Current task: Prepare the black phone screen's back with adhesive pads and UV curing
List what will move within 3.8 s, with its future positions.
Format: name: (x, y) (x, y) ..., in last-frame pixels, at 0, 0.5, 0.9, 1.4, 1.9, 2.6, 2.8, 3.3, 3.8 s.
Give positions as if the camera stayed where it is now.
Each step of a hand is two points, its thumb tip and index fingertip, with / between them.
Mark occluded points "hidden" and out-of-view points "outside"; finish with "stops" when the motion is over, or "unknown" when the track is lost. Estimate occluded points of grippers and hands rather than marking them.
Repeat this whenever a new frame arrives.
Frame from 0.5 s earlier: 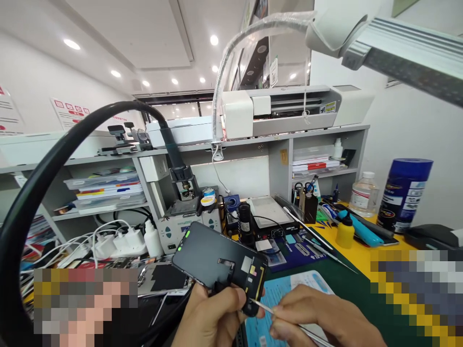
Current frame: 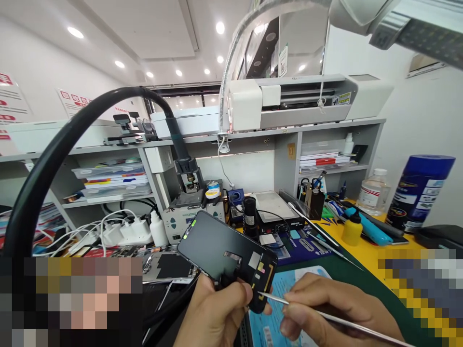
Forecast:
black phone screen: (226, 257) (209, 250) (205, 249) (214, 252) (222, 255) (223, 255) (223, 254) (225, 255) (230, 253)
metal tweezers: hidden hidden (280, 270) (282, 254) (290, 259) (290, 259) (290, 259) (290, 259) hidden
left hand: (257, 285)/(247, 268) (242, 264)/(232, 259) (240, 260)/(237, 261) (247, 264)/(245, 268) (255, 270)/(251, 287) (259, 272)/(261, 284) (262, 276)/(264, 289) (262, 271)/(263, 272) (271, 284)/(267, 259)

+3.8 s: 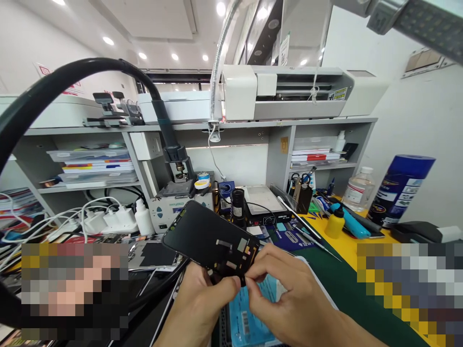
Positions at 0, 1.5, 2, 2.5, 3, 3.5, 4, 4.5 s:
black phone screen: (211, 242) (224, 235) stops
left hand: (248, 271)/(247, 248) (248, 281)/(245, 251) stops

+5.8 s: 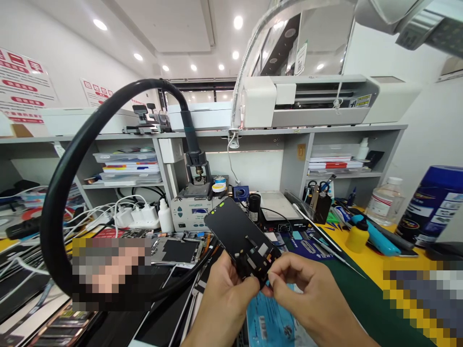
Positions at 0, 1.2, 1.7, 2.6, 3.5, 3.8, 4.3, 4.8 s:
left hand: (267, 279)/(261, 251) (266, 262)/(257, 251) (265, 263)/(260, 256) (270, 271)/(263, 263) (272, 272)/(267, 260) (272, 274)/(268, 261) (273, 276)/(269, 262) (276, 276)/(268, 265)
right hand: (269, 277)/(270, 285) (271, 285)/(263, 273) (269, 286)/(266, 288) (269, 291)/(270, 294) (275, 295)/(274, 295) (275, 294)/(276, 296) (276, 295)/(276, 295) (283, 297)/(281, 296)

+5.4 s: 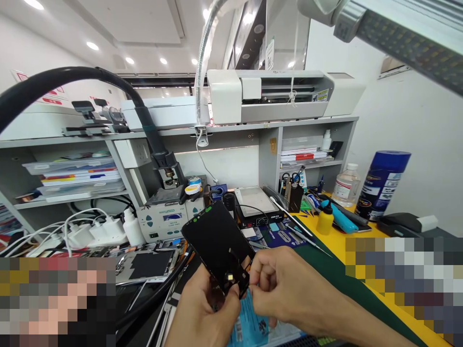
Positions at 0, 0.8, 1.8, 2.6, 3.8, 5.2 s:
left hand: (246, 277)/(241, 262) (246, 277)/(238, 263) (246, 281)/(241, 273) (243, 277)/(237, 272) (241, 281)/(237, 268) (236, 280)/(234, 265)
right hand: (260, 296)/(254, 293) (264, 291)/(261, 291) (269, 296)/(266, 294) (259, 290)/(258, 290) (253, 286)/(252, 294) (252, 288)/(256, 296)

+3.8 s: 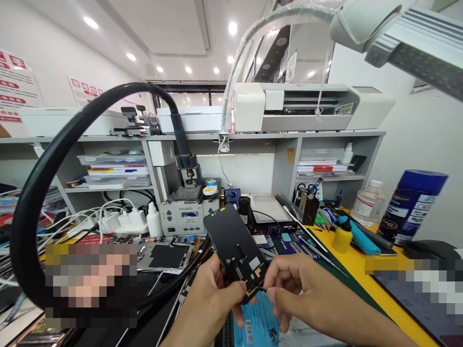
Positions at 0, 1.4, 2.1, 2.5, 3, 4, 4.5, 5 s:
black phone screen: (235, 249) (235, 250) (132, 227) (115, 230) (122, 226) (227, 243) (231, 244) (234, 247)
left hand: (258, 282)/(253, 269) (253, 280)/(249, 266) (175, 230)/(169, 231) (160, 229)/(154, 231) (159, 229)/(155, 230) (244, 283)/(241, 266) (246, 280)/(244, 272) (250, 279)/(251, 265)
right hand: (267, 289)/(266, 298) (267, 291)/(270, 300) (257, 256)/(264, 267) (202, 215)/(207, 208) (198, 216)/(202, 208) unknown

